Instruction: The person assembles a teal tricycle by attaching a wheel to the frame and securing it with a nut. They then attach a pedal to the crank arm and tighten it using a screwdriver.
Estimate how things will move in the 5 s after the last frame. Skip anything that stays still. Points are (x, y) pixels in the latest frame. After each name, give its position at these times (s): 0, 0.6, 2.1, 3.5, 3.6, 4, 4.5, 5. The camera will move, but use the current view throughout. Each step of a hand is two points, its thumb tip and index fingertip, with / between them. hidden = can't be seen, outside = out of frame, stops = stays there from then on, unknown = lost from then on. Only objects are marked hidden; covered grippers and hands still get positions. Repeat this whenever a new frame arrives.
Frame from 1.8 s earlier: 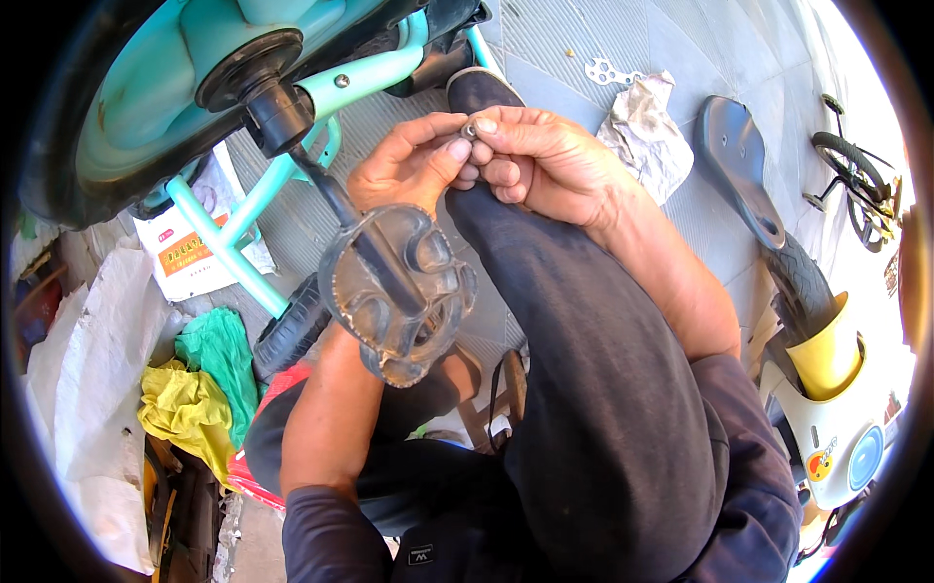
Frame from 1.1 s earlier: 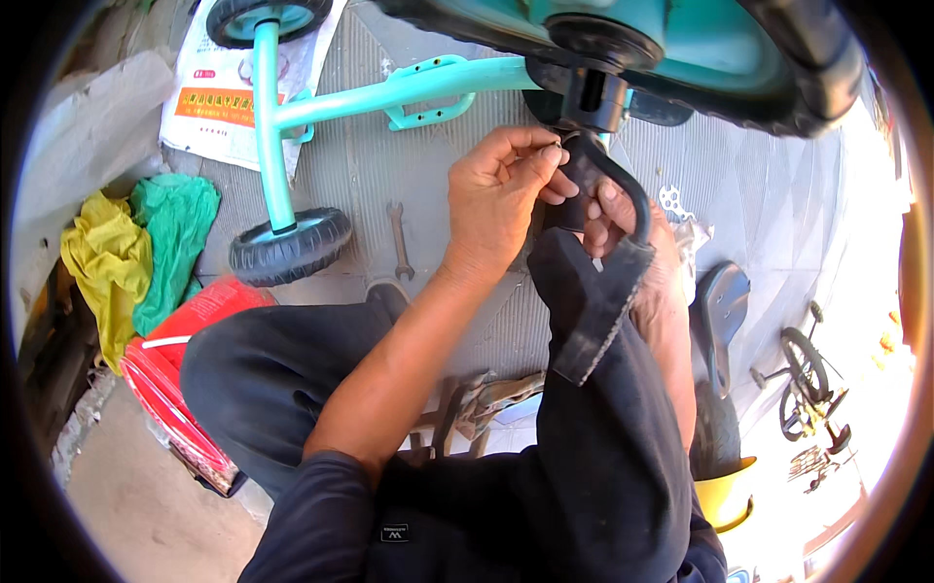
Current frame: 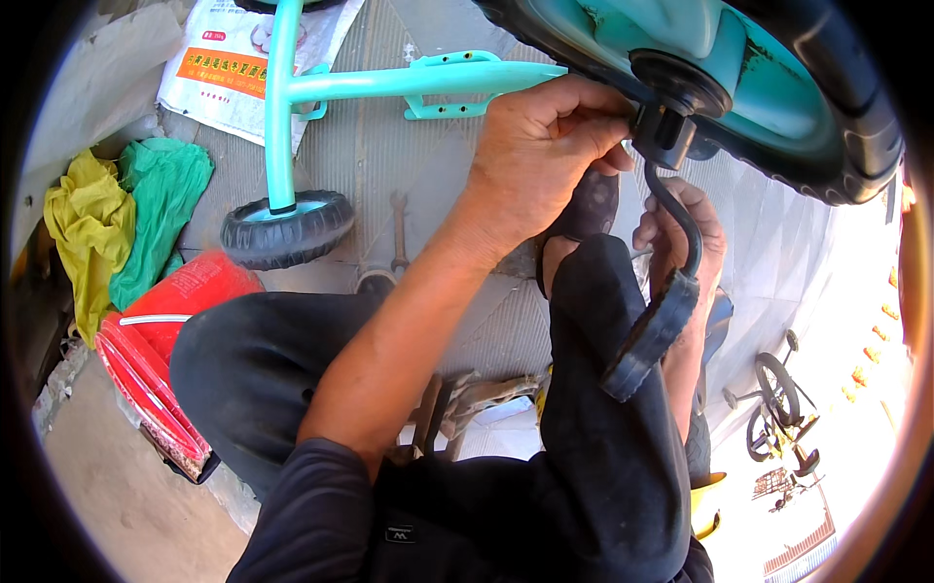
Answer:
left hand: (619, 124)/(630, 108) (624, 124)/(633, 106) (631, 130)/(641, 116) (587, 122)/(599, 108) (588, 119)/(598, 109) (593, 117)/(596, 117) (591, 118)/(593, 108) (589, 109)/(601, 105)
right hand: (669, 191)/(659, 183) (689, 160)/(697, 139) (693, 157)/(690, 151) (642, 152)/(658, 148) (642, 151)/(660, 146) (644, 148)/(662, 142) (641, 139)/(658, 138) (649, 139)/(658, 135)

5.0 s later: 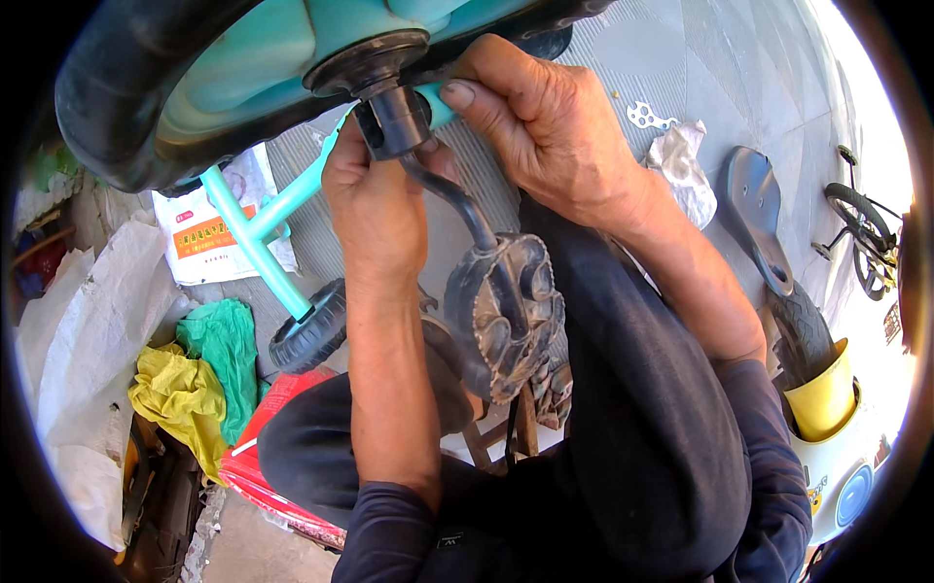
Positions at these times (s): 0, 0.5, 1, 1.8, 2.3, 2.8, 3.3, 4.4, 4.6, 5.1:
left hand: (398, 119)/(406, 106) (398, 130)/(400, 116) (389, 132)/(398, 106) (381, 134)/(386, 109) (369, 128)/(385, 114) (381, 125)/(388, 109) (377, 131)/(398, 111) (351, 127)/(380, 102) (349, 130)/(377, 106) (366, 127)/(400, 103)
right hand: (451, 102)/(464, 86) (450, 96)/(466, 90) (451, 95)/(466, 93) (452, 86)/(462, 96) (450, 87)/(455, 90) (451, 84)/(453, 86) (491, 64)/(497, 82) (618, 298)/(624, 300) (632, 288)/(645, 287) (624, 306)/(633, 299)

